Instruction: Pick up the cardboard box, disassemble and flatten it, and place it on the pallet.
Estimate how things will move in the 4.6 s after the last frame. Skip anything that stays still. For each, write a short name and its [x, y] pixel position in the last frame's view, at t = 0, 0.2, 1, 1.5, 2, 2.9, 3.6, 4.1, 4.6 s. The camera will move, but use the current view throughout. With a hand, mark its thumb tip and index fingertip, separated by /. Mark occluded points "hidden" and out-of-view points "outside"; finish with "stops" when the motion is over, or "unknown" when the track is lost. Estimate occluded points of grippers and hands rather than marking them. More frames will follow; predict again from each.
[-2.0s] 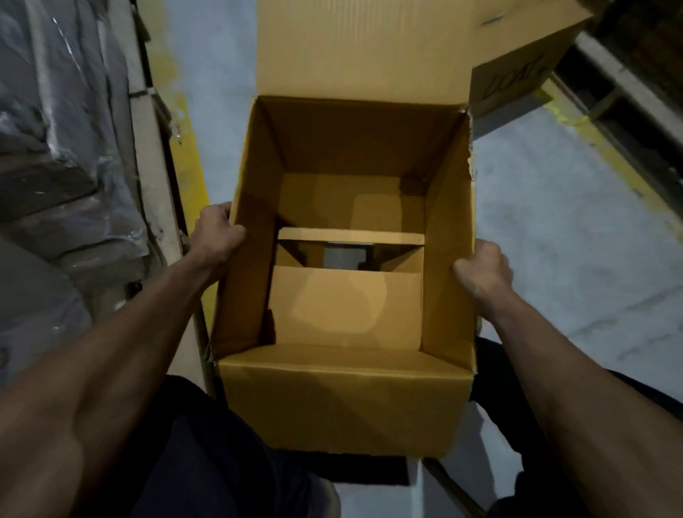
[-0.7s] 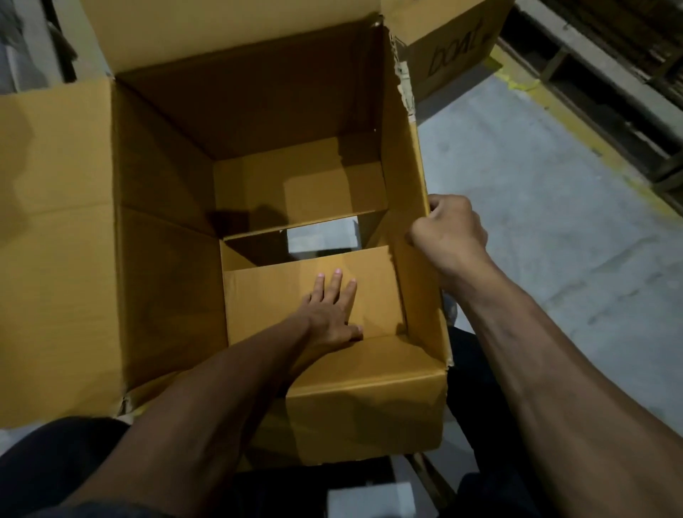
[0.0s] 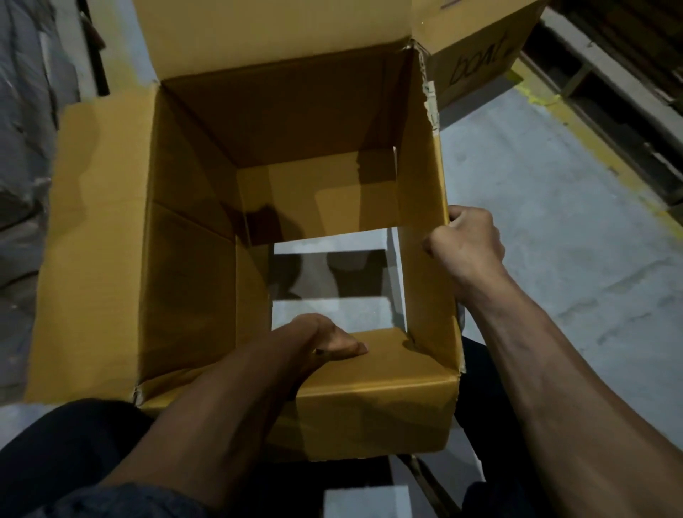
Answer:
cardboard box with orange tape and hazard label: [299, 235] [301, 223] [326, 244] [422, 250] [416, 255] [310, 126] outside outside outside
left hand: [374, 352]/[343, 360] [346, 308]/[336, 301] [205, 207]/[199, 174] [326, 279]/[339, 242] [401, 320]/[388, 241] [268, 101]/[260, 94] outside unknown
right hand: [428, 224]/[424, 213] [440, 215]/[436, 197] [447, 232]/[453, 213] [477, 223]/[479, 224] [475, 234]/[483, 212] [379, 232]/[417, 232] outside outside outside

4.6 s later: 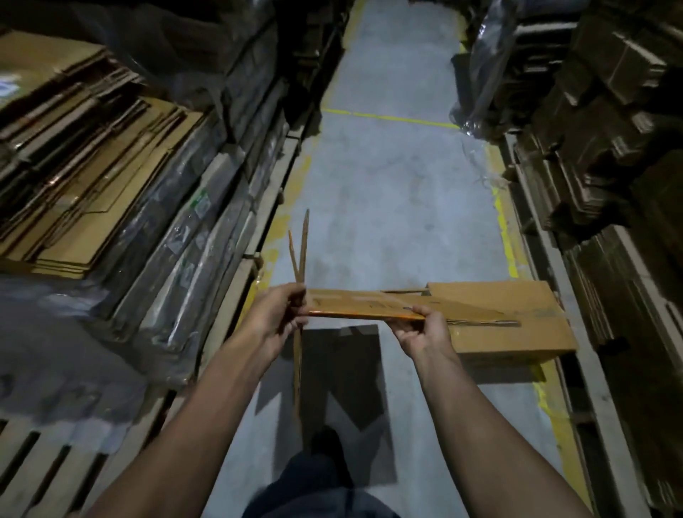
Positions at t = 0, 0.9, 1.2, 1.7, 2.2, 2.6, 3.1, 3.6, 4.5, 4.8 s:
cardboard box with orange tape and hazard label: [357, 305] [352, 233] [365, 220] [381, 187] [299, 119] [100, 11] outside outside stops
left hand: [302, 292]/[305, 297] [323, 278]/[310, 282] [360, 285]/[341, 290] [410, 276]/[387, 274] [324, 252]/[305, 240] [158, 162]/[132, 169] outside outside [144, 167]/[149, 174] [203, 196]/[203, 199]
right hand: [408, 314]/[410, 306] [389, 237]/[389, 230] [420, 227]/[409, 226] [461, 233]/[427, 232] [426, 164]/[375, 167] [270, 104]/[248, 102] [92, 2]/[82, 16] [57, 72]/[55, 78] [181, 145]/[187, 148] [256, 195]/[270, 193]

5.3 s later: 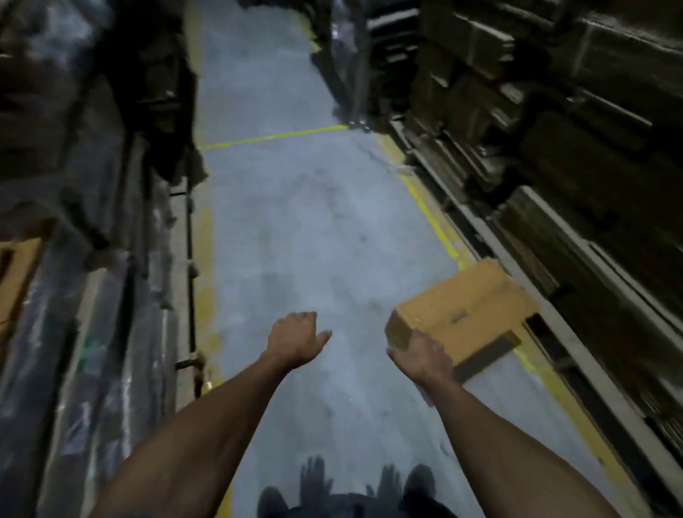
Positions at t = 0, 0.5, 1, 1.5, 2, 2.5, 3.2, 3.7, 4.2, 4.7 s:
long cardboard box with clear tape: [463, 315] [463, 315] [463, 315] [465, 311] [469, 312] [474, 341] [389, 403] [325, 439] [324, 444] [325, 473]
left hand: [328, 329]/[310, 316] [477, 278]/[451, 272] [466, 285]/[453, 277] [449, 302]/[441, 284] [458, 298]/[446, 280] [473, 318]/[456, 296] [368, 391]/[350, 380] [303, 493]/[273, 464] outside/[274, 509] outside/[278, 510]
right hand: [387, 344]/[414, 335] [525, 313]/[549, 320] [494, 315]/[513, 333] [468, 320]/[492, 338] [481, 321]/[501, 335] [498, 353]/[520, 373] [415, 413]/[441, 412] [351, 476]/[374, 465] outside/[379, 504] outside/[373, 508]

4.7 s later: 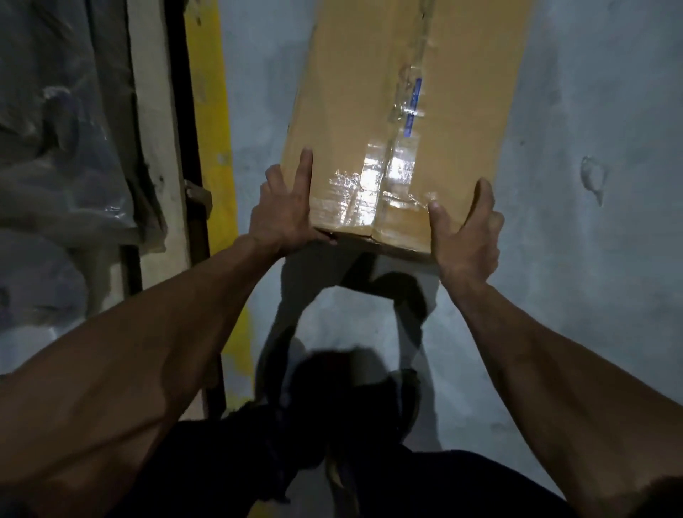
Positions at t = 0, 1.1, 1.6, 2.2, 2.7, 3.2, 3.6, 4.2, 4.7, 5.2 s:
long cardboard box with clear tape: [406, 107] [367, 252] [379, 243] [342, 260] [360, 233] [361, 233] [361, 235] [376, 239] [369, 232] [363, 265]
left hand: [338, 243]/[304, 148] [320, 376]/[272, 301] [376, 367]/[358, 329] [237, 320]/[221, 289] [266, 293]/[252, 284] [264, 284]/[263, 286] [264, 284]/[262, 285] [266, 284]/[260, 282] [267, 287]/[260, 287] [283, 303]/[264, 262]
right hand: [440, 199]/[488, 181] [400, 365]/[455, 326] [404, 355]/[458, 322] [399, 359]/[458, 325] [405, 346]/[460, 312] [318, 346]/[329, 317] [336, 356]/[369, 349] [471, 344]/[486, 332] [463, 313]/[463, 315] [460, 319]/[470, 323]

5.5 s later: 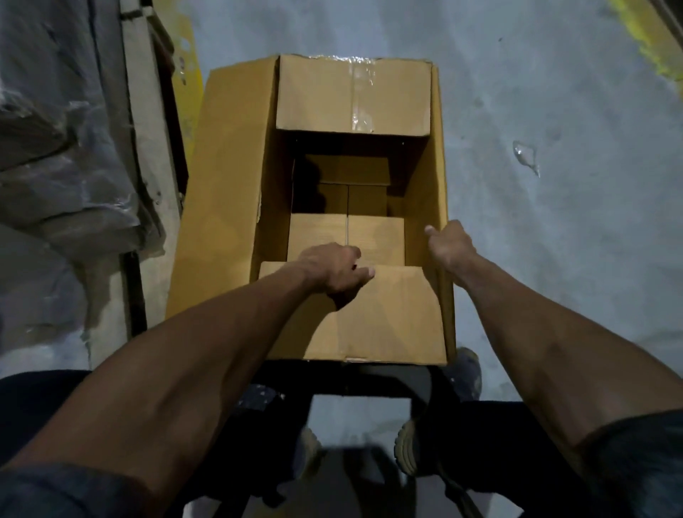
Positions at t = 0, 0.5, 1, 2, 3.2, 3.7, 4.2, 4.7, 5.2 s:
long cardboard box with clear tape: [347, 208] [342, 218] [341, 238] [336, 250] [348, 229] [348, 224] [349, 222] [344, 230] [345, 242]
left hand: [371, 266]/[353, 266] [388, 297]/[361, 329] [377, 422]/[356, 378] [376, 425]/[362, 402] [344, 77]/[340, 88] [354, 111]/[357, 65] [359, 102]/[354, 93] [307, 151]/[297, 107] [268, 262]/[248, 241]
right hand: [427, 226]/[442, 229] [424, 247]/[435, 255] [430, 267]/[445, 258] [434, 292]/[452, 281] [425, 206]/[438, 201] [426, 206]/[439, 200] [424, 208]/[437, 199] [425, 210]/[436, 204] [425, 263]/[443, 247]

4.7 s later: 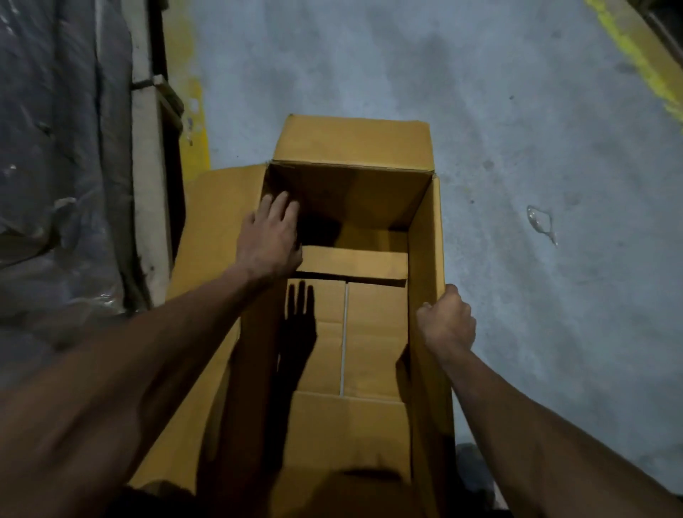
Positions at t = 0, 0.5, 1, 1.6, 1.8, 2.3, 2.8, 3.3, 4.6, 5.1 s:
long cardboard box with clear tape: [339, 320] [339, 338] [341, 324] [366, 351] [378, 352] [390, 309] [378, 287] [394, 306] [481, 347] [600, 414]
left hand: [301, 240]/[292, 195] [256, 358]/[237, 331] [234, 327]/[235, 310] [210, 335]/[213, 309] [217, 327]/[210, 294] [417, 436]/[404, 385] [422, 447]/[398, 442] [407, 404]/[397, 365] [310, 378]/[331, 322] outside/[468, 431]
right hand: [428, 304]/[441, 295] [427, 369]/[448, 347] [450, 325]/[452, 312] [535, 347]/[537, 330] [557, 350]/[561, 341] [580, 322]/[586, 320] [558, 314]/[590, 322] [561, 304]/[577, 292] [643, 323]/[657, 306] outside

